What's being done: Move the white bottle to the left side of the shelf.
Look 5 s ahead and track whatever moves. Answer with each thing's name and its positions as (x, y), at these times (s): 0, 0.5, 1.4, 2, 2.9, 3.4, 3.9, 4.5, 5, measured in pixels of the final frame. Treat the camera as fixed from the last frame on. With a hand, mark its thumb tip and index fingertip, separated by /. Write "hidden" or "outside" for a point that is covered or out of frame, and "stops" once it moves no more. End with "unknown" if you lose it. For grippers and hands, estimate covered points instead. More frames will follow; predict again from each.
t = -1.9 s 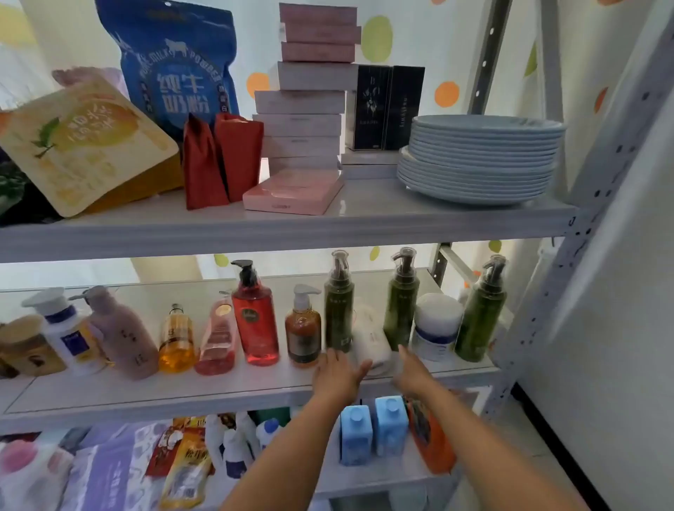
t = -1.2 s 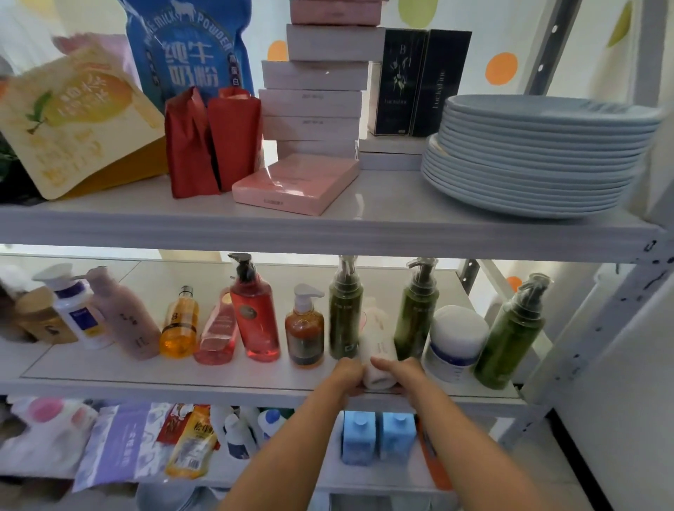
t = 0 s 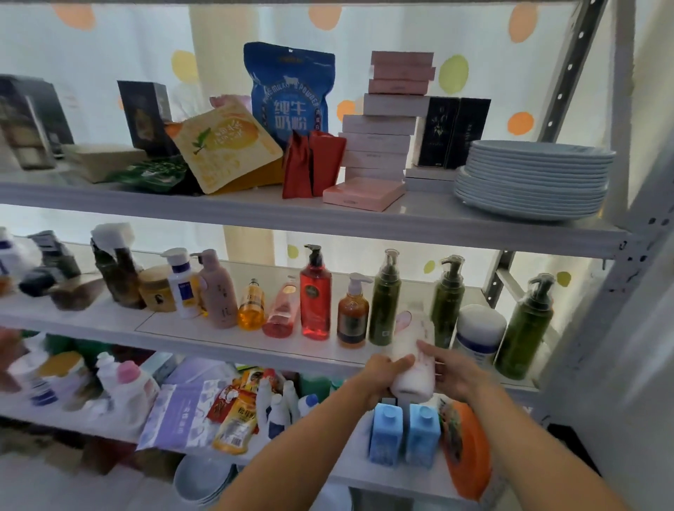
white bottle with pink mark: (413, 355) (280, 367) (253, 304) (269, 297) (276, 292) (276, 290) (276, 289) (273, 296) (252, 299)
yellow bottle with number 8: (252, 306) (252, 306) (252, 306) (252, 306) (254, 300) (259, 302) (260, 307) (250, 334) (187, 361)
left hand: (413, 358)/(404, 366) (273, 379)/(278, 383) (246, 308)/(251, 317) (258, 288)/(253, 299) (248, 316)/(235, 301) (258, 316)/(236, 304) (263, 317)/(242, 316) (248, 345)/(232, 344) (163, 378)/(180, 375)
right hand: (411, 347)/(414, 355) (273, 364)/(281, 367) (256, 278)/(258, 298) (259, 284)/(279, 303) (267, 280)/(282, 295) (269, 279)/(279, 292) (269, 277)/(279, 291) (262, 280)/(280, 298) (237, 287)/(263, 295)

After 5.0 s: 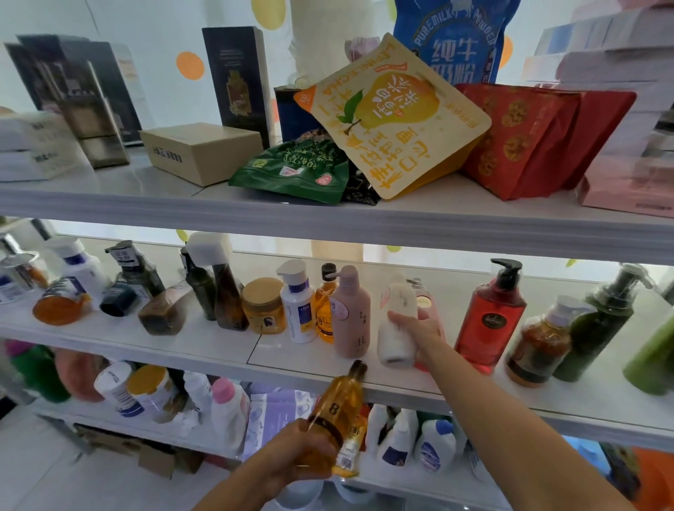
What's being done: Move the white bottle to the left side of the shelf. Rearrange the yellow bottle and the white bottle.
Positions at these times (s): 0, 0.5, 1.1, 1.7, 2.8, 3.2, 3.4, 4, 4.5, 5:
white bottle with pink mark: (397, 323) (385, 335) (395, 339) stops
yellow bottle with number 8: (337, 414) (307, 383) (306, 381) (243, 387) (236, 372) (239, 375) (242, 374) (271, 357) (295, 330) (298, 332)
white pump bottle with blue label: (298, 302) (298, 302) (298, 302) (298, 302) (294, 322) (306, 337) (309, 338) (342, 346) (347, 348) (341, 348)
left hand: (340, 459)/(339, 438) (317, 422)/(315, 408) (318, 418)/(313, 400) (235, 429)/(240, 416) (240, 403)/(240, 391) (247, 404)/(247, 395) (251, 403)/(248, 395) (280, 375)/(271, 369) (300, 341)/(287, 344) (297, 377)/(299, 347)
right hand: (382, 312)/(404, 315) (380, 330)/(394, 333) (333, 328)/(364, 302) (276, 289)/(269, 242) (275, 313)/(284, 292) (283, 328)/(310, 295) (275, 335)/(318, 306) (307, 348)/(349, 326) (312, 345)/(354, 320) (303, 362)/(346, 322)

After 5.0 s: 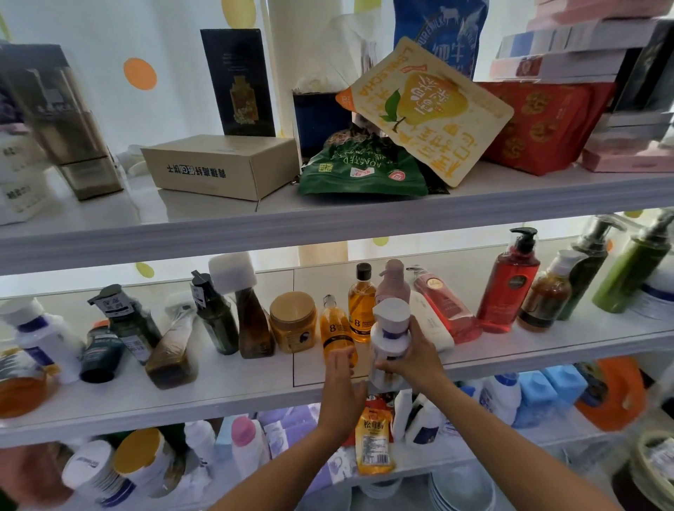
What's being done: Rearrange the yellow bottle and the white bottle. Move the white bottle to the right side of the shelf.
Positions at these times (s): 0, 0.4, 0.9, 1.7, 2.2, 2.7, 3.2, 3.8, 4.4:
white pump bottle with blue label: (390, 342) (452, 355) (657, 347) outside outside outside (636, 291) (635, 281) (635, 285)
tall green pump bottle: hidden outside outside outside outside outside (672, 285) (639, 280) (619, 271)
left hand: (363, 382)/(357, 351) (468, 403)/(444, 361) outside outside outside outside outside (668, 275)/(636, 258) (643, 266)/(613, 250)
right hand: (373, 364)/(399, 315) (440, 365)/(470, 328) outside outside outside outside outside outside (656, 288)/(664, 247)

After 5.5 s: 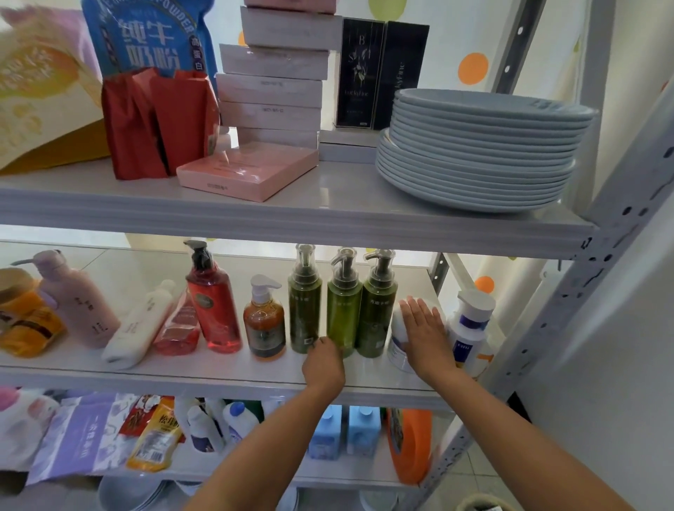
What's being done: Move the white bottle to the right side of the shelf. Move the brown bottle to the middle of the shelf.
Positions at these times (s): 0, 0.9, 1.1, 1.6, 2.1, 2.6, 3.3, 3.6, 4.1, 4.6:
left hand: (333, 352)/(331, 348) (114, 423)/(82, 358) (41, 427)/(3, 360) outside outside outside outside outside outside outside
right hand: (400, 334)/(405, 293) (125, 426)/(155, 334) (53, 421)/(91, 327) outside outside outside outside outside outside outside

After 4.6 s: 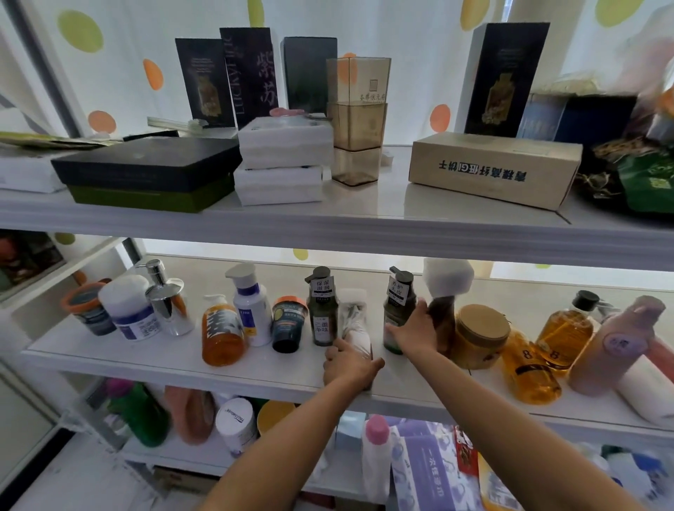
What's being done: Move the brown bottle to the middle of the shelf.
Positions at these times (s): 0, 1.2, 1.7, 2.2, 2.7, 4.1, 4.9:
brown spray bottle: (355, 337) (381, 392) (416, 432) (414, 428) (400, 404) (388, 340) (389, 353)
small dark green pump bottle: (398, 311) (398, 311) (398, 311) (401, 305) (363, 304) (360, 310) (360, 310)
left hand: (380, 359)/(334, 343) (340, 360)/(344, 372) (410, 324)/(377, 288) (416, 318)/(392, 305) (377, 308)/(345, 294) (380, 324)/(349, 324) (268, 377)/(260, 336)
right hand: (386, 324)/(418, 301) (369, 395)/(383, 401) (405, 437)/(416, 441) (403, 430)/(414, 437) (384, 404)/(406, 408) (398, 329)/(397, 343) (262, 365)/(293, 334)

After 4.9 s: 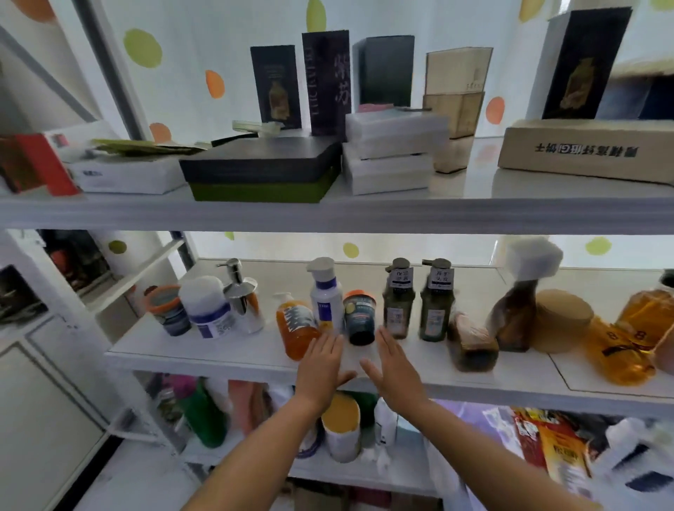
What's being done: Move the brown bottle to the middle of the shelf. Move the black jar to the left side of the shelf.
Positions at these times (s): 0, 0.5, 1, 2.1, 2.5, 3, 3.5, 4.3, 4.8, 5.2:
black jar with orange lid: (360, 317) (360, 317) (360, 317) (359, 314) (365, 311) (363, 318) (364, 333) (363, 358) (281, 370) (156, 373)
left hand: (356, 367)/(342, 328) (295, 348)/(309, 320) (291, 333)/(292, 310) (288, 339)/(292, 306) (293, 335)/(292, 307) (306, 333)/(310, 318) (337, 335)/(339, 346) (372, 358)/(357, 362) (277, 376)/(276, 378) (144, 372)/(142, 379)
right hand: (357, 354)/(377, 324) (331, 337)/(357, 311) (335, 329)/(359, 304) (342, 336)/(364, 306) (347, 330)/(369, 316) (348, 323)/(367, 332) (345, 347)/(360, 344) (366, 363)/(369, 369) (274, 379)/(280, 384) (139, 388)/(155, 384)

